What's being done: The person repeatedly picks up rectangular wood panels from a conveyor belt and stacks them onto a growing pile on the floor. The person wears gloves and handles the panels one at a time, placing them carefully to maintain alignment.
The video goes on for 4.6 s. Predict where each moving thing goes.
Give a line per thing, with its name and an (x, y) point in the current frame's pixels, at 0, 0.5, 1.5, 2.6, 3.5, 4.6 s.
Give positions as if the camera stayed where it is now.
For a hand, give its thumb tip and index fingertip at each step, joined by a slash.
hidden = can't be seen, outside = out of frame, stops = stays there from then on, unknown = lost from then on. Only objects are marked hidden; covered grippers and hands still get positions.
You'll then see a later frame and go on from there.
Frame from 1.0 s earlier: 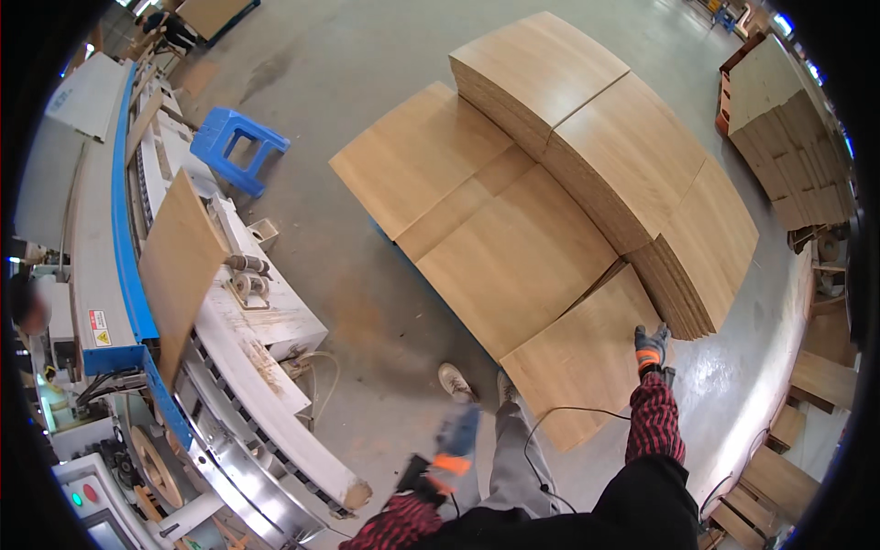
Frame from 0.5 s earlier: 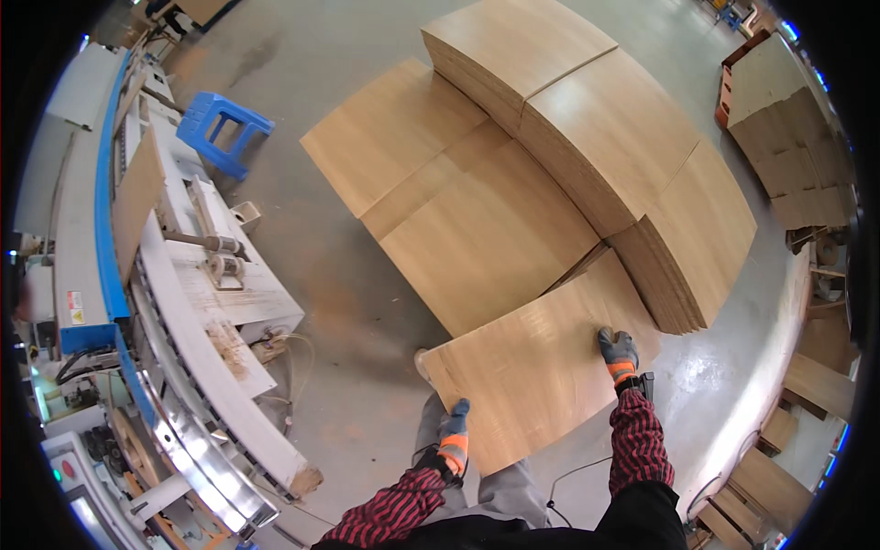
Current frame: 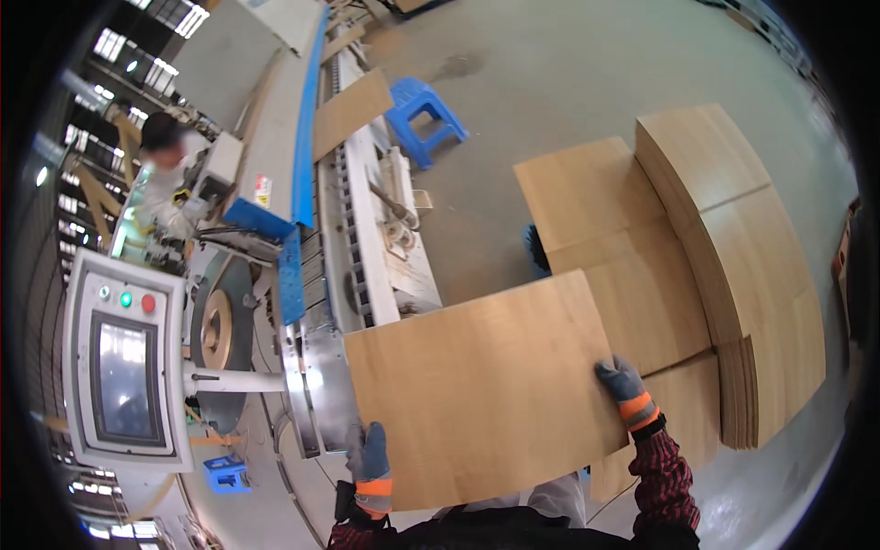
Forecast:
rectangular wood panel: (481, 392) (383, 322) (361, 191) (361, 191) (361, 191) hidden
rectangular wood panel: (677, 415) (677, 415) (644, 422) (448, 367) (382, 241) (373, 137)
rectangular wood panel: hidden hidden hidden (669, 401) (669, 401) (620, 435)
left hand: (378, 426)/(372, 418) (396, 394)/(364, 377) (547, 430)/(539, 418) (360, 412)/(340, 407) (349, 300)/(323, 288) (577, 436)/(569, 438)
right hand: (601, 364)/(597, 363) (461, 291)/(469, 301) (703, 415)/(722, 420) (553, 332)/(551, 334) (586, 314)/(587, 305) (682, 437)/(677, 451)

